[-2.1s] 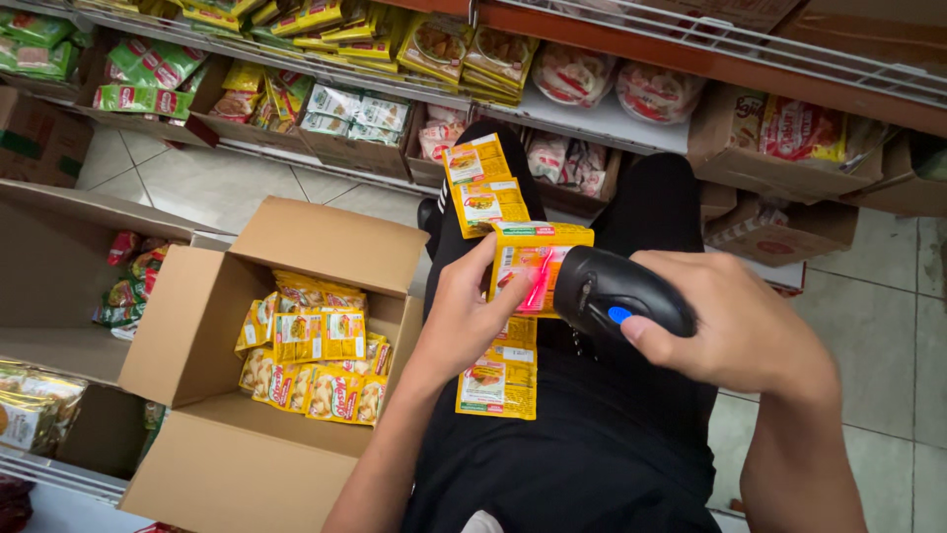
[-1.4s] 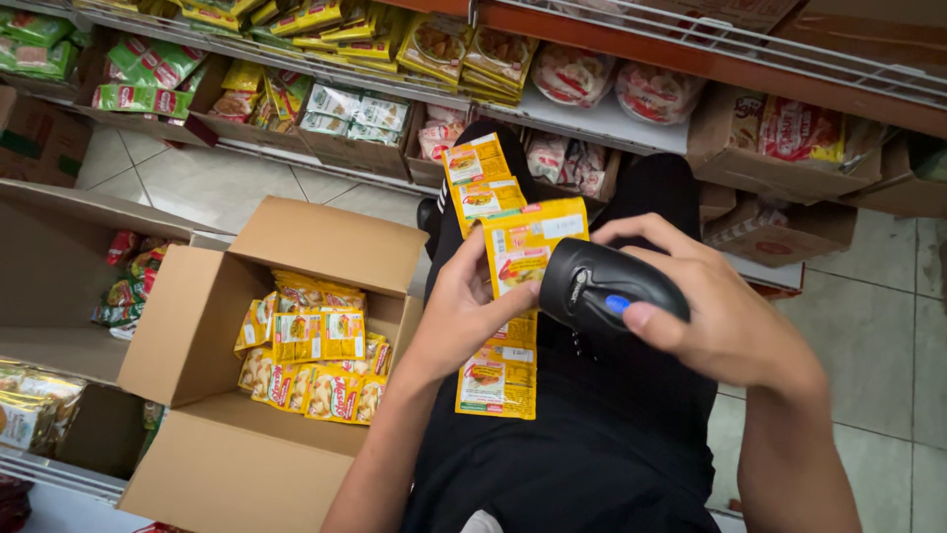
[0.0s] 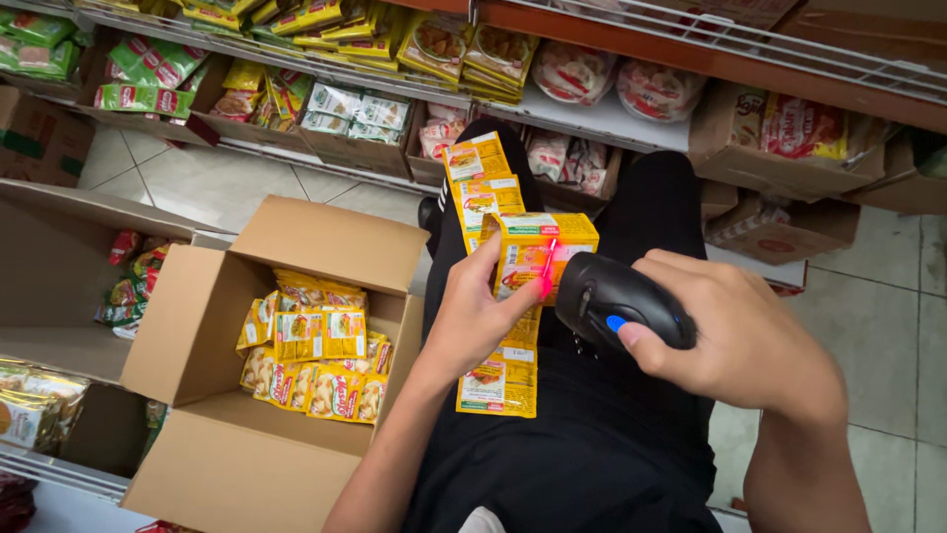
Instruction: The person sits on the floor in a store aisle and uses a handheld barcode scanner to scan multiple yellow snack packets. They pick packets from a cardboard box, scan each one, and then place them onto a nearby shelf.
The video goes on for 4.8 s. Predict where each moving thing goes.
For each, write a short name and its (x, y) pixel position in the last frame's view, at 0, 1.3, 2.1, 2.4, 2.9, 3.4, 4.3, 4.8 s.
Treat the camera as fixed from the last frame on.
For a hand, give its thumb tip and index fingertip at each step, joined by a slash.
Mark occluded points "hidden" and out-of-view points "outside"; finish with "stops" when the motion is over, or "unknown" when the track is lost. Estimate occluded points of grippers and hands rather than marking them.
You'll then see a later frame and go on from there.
black handheld barcode scanner: (621, 306) (630, 255) (614, 307) (610, 310) (615, 276) (608, 281) (606, 314) (609, 325)
strip of yellow Masako packets: (521, 274) (530, 270) (521, 268) (520, 268) (528, 264) (521, 243) (528, 233) (526, 232)
left hand: (543, 282)/(539, 237) (545, 288)/(548, 256) (532, 264)/(524, 232) (533, 265)/(522, 227) (536, 293)/(506, 192) (534, 273)/(533, 244) (533, 272)/(529, 226) (531, 270)/(527, 227)
right hand: (618, 337)/(634, 302) (674, 253)/(634, 284) (626, 350)/(623, 305) (627, 355)/(625, 311) (659, 275)/(592, 271) (621, 295)/(614, 285) (619, 363)/(616, 310) (622, 377)/(619, 319)

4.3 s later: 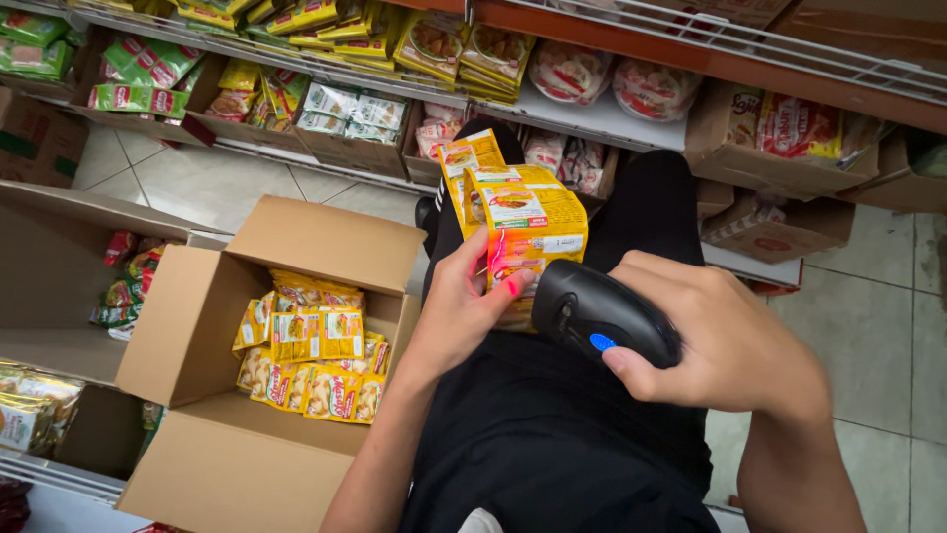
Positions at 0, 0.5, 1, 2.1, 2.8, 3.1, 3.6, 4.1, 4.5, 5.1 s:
black handheld barcode scanner: (604, 317) (607, 327) (609, 333) (612, 330) (611, 331) (612, 286) (609, 252) (596, 318) (596, 316) (597, 259)
strip of yellow Masako packets: (525, 234) (523, 233) (522, 233) (520, 229) (520, 227) (519, 225) (510, 241) (513, 238) (511, 234) (506, 240)
left hand: (531, 274)/(527, 227) (528, 271)/(525, 227) (530, 269)/(526, 226) (528, 273)/(524, 227) (520, 257)/(525, 226) (513, 267)/(512, 203) (523, 263)/(530, 240) (529, 272)/(529, 237) (530, 274)/(528, 234) (521, 285)/(523, 250)
right hand: (616, 366)/(614, 312) (620, 381)/(617, 321) (623, 387)/(615, 318) (619, 383)/(619, 311) (613, 384)/(621, 311) (642, 301)/(598, 249) (640, 246)/(608, 268) (592, 363)/(601, 311) (609, 367)/(601, 310) (596, 330)/(584, 295)

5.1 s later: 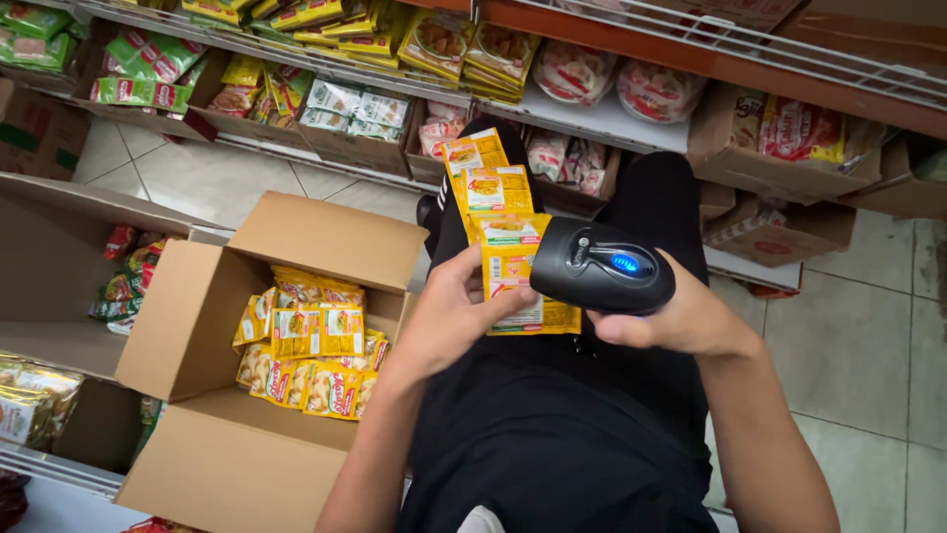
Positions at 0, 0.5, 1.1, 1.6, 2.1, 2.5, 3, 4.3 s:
black handheld barcode scanner: (601, 269) (603, 285) (726, 22) (636, 101) (709, 160) (753, 112) outside outside
strip of yellow Masako packets: (512, 249) (496, 243) (527, 157) (542, 200) (565, 120) (605, 120) (659, 46) (721, 38)
left hand: (526, 294)/(529, 259) (445, 181)/(460, 186) (513, 202)/(509, 163) (535, 210)/(548, 194) (553, 102)/(566, 43) (593, 54)/(606, 10) outside outside
right hand: (600, 339)/(587, 304) (585, 355)/(568, 291) (702, 65)/outside (605, 115)/(593, 109) (679, 210)/(641, 170) (710, 161)/(662, 101) outside outside

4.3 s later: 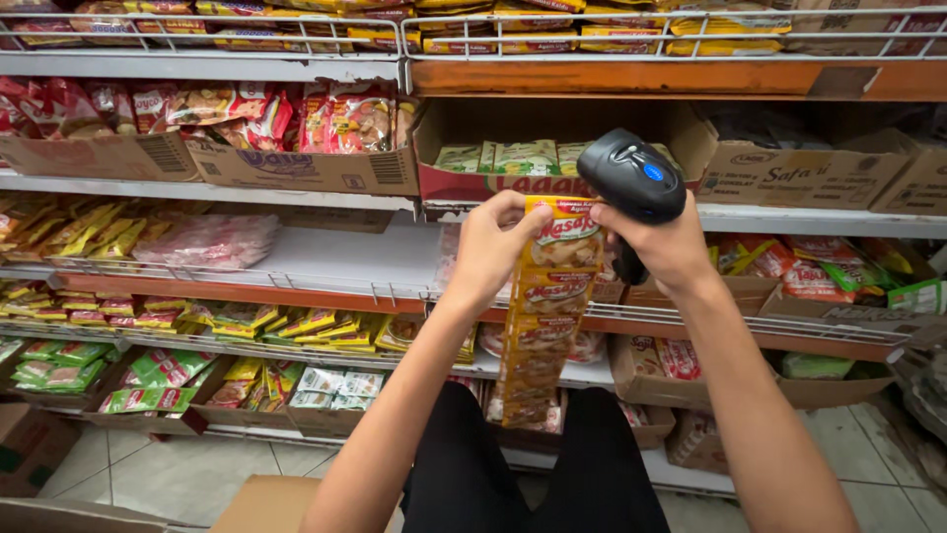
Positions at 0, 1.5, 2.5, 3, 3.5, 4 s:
black handheld barcode scanner: (630, 185) (573, 321) (572, 367) (596, 358) (666, 166) (750, 66)
strip of yellow Masako packets: (549, 303) (515, 351) (527, 385) (532, 384) (563, 192) outside
left hand: (548, 210)/(544, 208) (517, 364)/(510, 345) (518, 374)/(496, 347) (520, 357)/(493, 311) (541, 185)/(514, 126) outside
right hand: (592, 213)/(598, 190) (541, 334)/(548, 317) (571, 376)/(526, 375) (557, 373)/(546, 354) (611, 175)/(615, 145) (690, 85)/(697, 54)

